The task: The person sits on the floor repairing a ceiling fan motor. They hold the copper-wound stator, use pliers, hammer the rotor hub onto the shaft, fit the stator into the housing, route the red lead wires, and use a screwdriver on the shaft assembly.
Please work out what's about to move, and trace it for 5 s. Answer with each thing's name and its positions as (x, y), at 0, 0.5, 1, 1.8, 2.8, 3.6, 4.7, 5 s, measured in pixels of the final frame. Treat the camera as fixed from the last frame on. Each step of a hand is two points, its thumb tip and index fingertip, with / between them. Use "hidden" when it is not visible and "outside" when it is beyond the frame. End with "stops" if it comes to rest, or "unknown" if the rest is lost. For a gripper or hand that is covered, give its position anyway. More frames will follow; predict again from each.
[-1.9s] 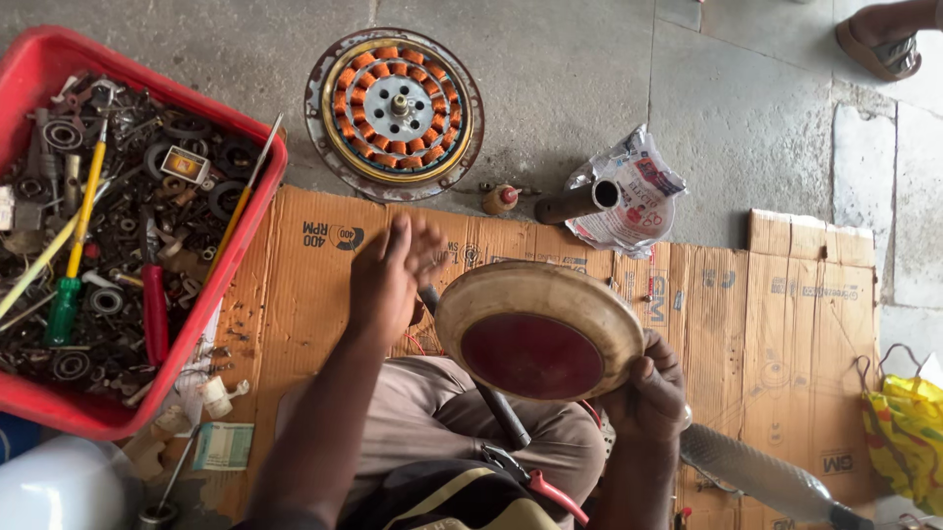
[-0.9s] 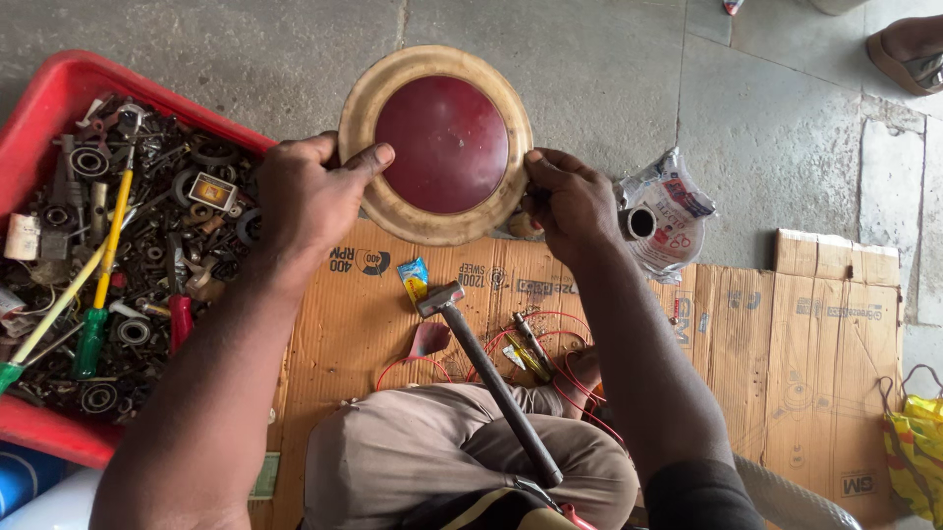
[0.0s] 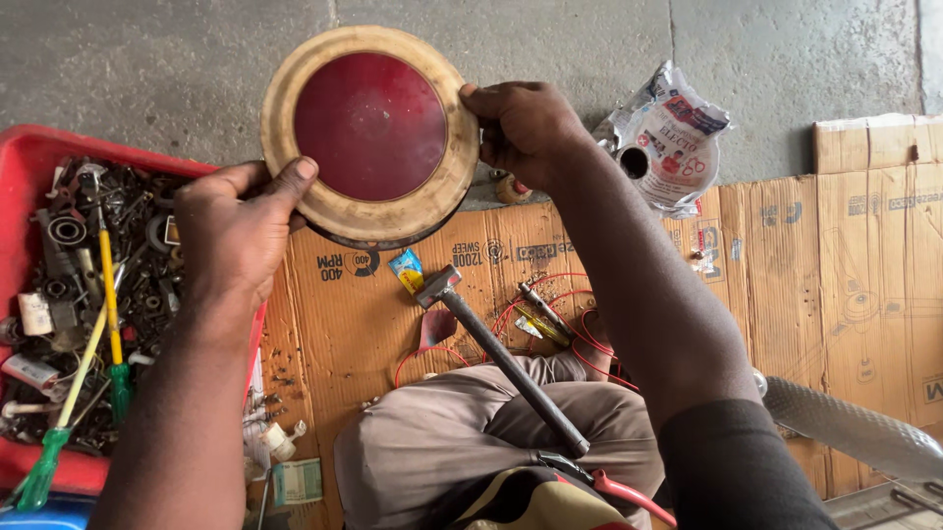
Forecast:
cream and maroon fan cover: (370, 134) (375, 136) (377, 137) (391, 134) (392, 144) (390, 140) (387, 135) (384, 132)
steel hammer: (501, 358) (501, 358) (501, 358) (501, 351) (428, 293) (446, 311) (445, 326) (408, 310)
left hand: (310, 164)/(302, 161) (320, 181)/(305, 181) (315, 176)/(311, 194) (438, 176)/(340, 76) (443, 161)/(343, 90) (439, 160)/(336, 84) (440, 162)/(332, 77) (446, 166)/(323, 64)
right hand: (466, 85)/(462, 103) (474, 90)/(479, 104) (475, 84)/(480, 99) (467, 327)/(475, 302) (450, 176)/(450, 104) (462, 194)/(462, 128) (456, 181)/(453, 120) (451, 171)/(452, 108)

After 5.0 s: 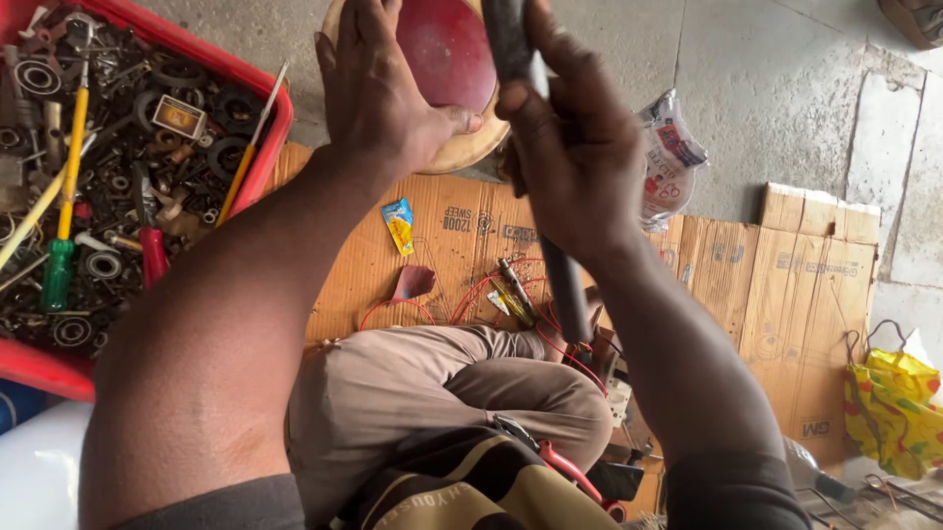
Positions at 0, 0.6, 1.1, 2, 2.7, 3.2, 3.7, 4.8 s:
cream and maroon fan cover: (427, 66) (419, 66) (428, 63) (424, 62) (426, 64) (426, 62) (415, 66) (354, 93)
steel hammer: (536, 147) (523, 166) (549, 175) (515, 180) (517, 202) (538, 184) (591, 306) (678, 280)
left hand: (473, 118)/outside (475, 111)/outside (478, 104)/outside (422, 87)/(411, 82) (415, 82)/(405, 89) (410, 82)/(401, 83) (393, 101)/(371, 76) (303, 124)/(302, 121)
right hand: (506, 103)/(521, 46) (483, 73)/(486, 30) (520, 98)/(529, 52) (470, 100)/(477, 39) (497, 118)/(511, 59) (505, 85)/(518, 32) (575, 272)/(584, 214) (643, 288)/(645, 272)

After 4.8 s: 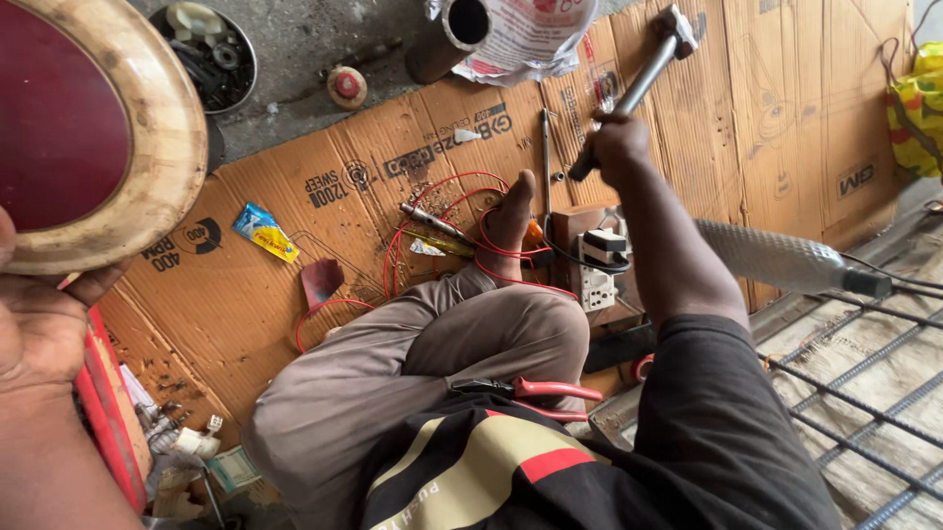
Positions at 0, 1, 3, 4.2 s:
cream and maroon fan cover: (52, 125) (2, 117) hidden hidden
left hand: outside/(35, 193) outside unknown
right hand: (596, 125)/(593, 103) (459, 145)/(452, 108) unknown

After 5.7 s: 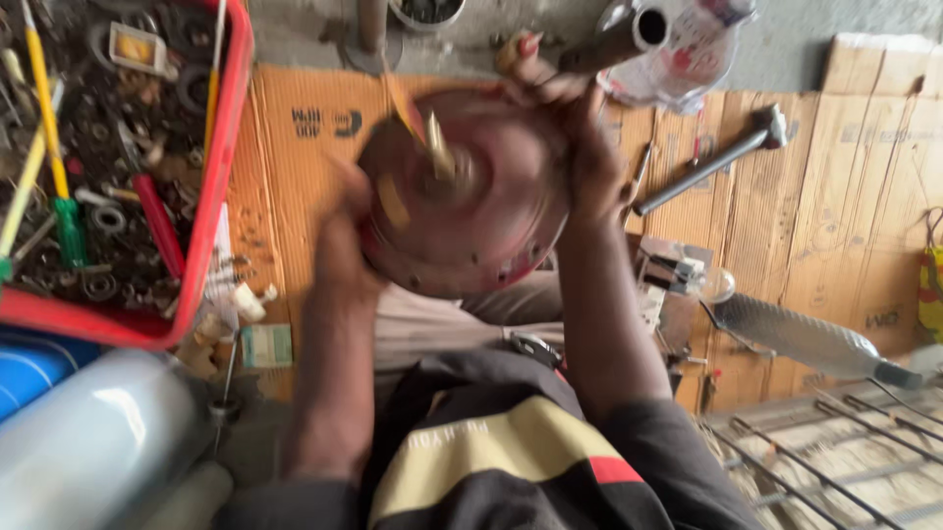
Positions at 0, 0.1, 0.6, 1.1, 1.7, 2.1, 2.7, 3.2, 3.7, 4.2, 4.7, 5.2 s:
cream and maroon fan cover: hidden hidden hidden hidden hidden hidden (443, 263) (388, 271) (323, 280) (388, 242) (396, 232) (386, 224)
maroon motor housing with stator and shaft: (463, 191) (460, 228) (442, 229) (441, 227) (457, 259) (448, 262) (442, 228) (429, 212) (286, 288) (342, 257) (341, 234) (335, 218)
blue and yellow sachet: (393, 145) (393, 145) (393, 145) (393, 145) (393, 145) (393, 145) (393, 145) (393, 145) (393, 145) (445, 186) (455, 202) (449, 207)
left hand: (352, 170)/(389, 137) (421, 226)/(423, 176) (443, 219)/(417, 198) (443, 221)/(416, 197) (455, 297)/(430, 228) (447, 294)/(430, 234) (418, 200)/(403, 200) (409, 214)/(390, 188) (283, 267)/(299, 231) (303, 281)/(326, 243) (313, 257)/(327, 234) (309, 242)/(319, 212)
right hand: (614, 96)/(547, 96) (572, 138)/(513, 131) (474, 185)/(474, 156) (452, 171)/(461, 163) (537, 225)/(518, 213) (517, 243)/(500, 223) (505, 224)/(488, 228) (495, 217)/(481, 199) (364, 198)/(351, 160) (424, 229)/(416, 194) (424, 226)/(430, 205) (421, 222)/(422, 202)

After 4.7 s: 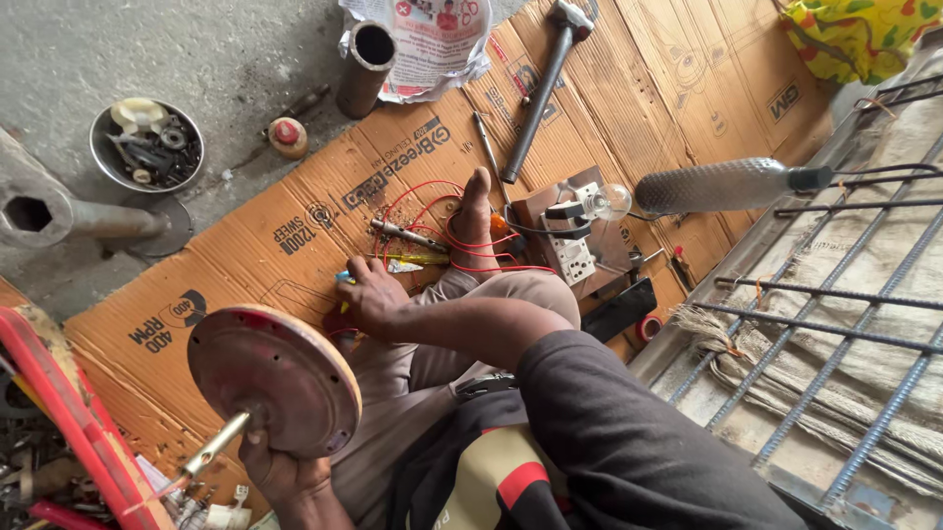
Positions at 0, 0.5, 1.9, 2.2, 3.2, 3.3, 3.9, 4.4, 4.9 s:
maroon motor housing with stator and shaft: (270, 386) (251, 380) (298, 296) (301, 290) (301, 287) (303, 287) (301, 286) (303, 288) (298, 281)
blue and yellow sachet: (345, 287) (339, 299) (510, 123) stops
small yellow screwdriver: (414, 259) (414, 259) (421, 250) (431, 242) (378, 256) (377, 255) (368, 254) stops
left hand: (258, 428)/(258, 394) (241, 423)/(235, 384) (293, 316)/(261, 323) (295, 309)/(266, 320) (317, 301)/(269, 313) (321, 304)/(274, 314) (321, 303)/(268, 313) (324, 308)/(271, 316) (313, 296)/(263, 308)
right hand: (340, 319)/(331, 296) (333, 319)/(321, 301) (436, 262)/(436, 242) (441, 256)/(441, 232) (376, 260)/(378, 253) (379, 258)/(381, 254) (373, 251)/(377, 247) (371, 251)/(377, 247) (367, 253)/(369, 250)

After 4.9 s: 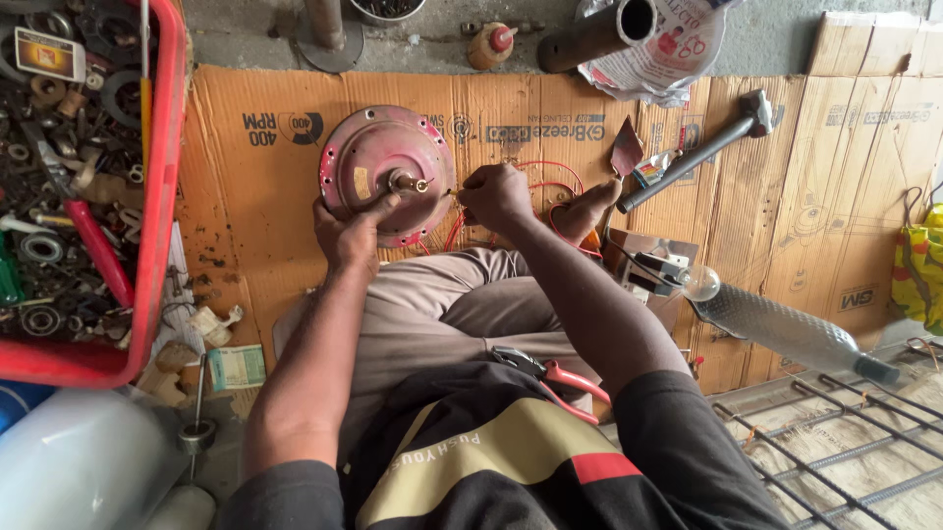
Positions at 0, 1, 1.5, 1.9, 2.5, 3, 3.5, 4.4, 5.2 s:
maroon motor housing with stator and shaft: (387, 175) (384, 175) (384, 178) (384, 188) (383, 174) (389, 185) (388, 159) (389, 184) (410, 176)
small yellow screwdriver: (461, 191) (453, 196) (553, 150) (523, 136) stops
left hand: (393, 197)/(341, 177) (387, 189)/(339, 177) (381, 196)/(340, 185) (364, 214)/(343, 221) (360, 185)/(329, 168) (383, 224)/(353, 245) (363, 175)/(334, 163) (370, 177)/(333, 184) (427, 166)/(351, 135)
right hand: (460, 192)/(461, 190) (446, 194)/(448, 188) (541, 156)/(553, 138) (468, 169)/(477, 152) (435, 183)/(444, 177) (425, 164)/(436, 154) (437, 173)/(448, 172) (445, 182)/(447, 213) (468, 121)/(462, 119)

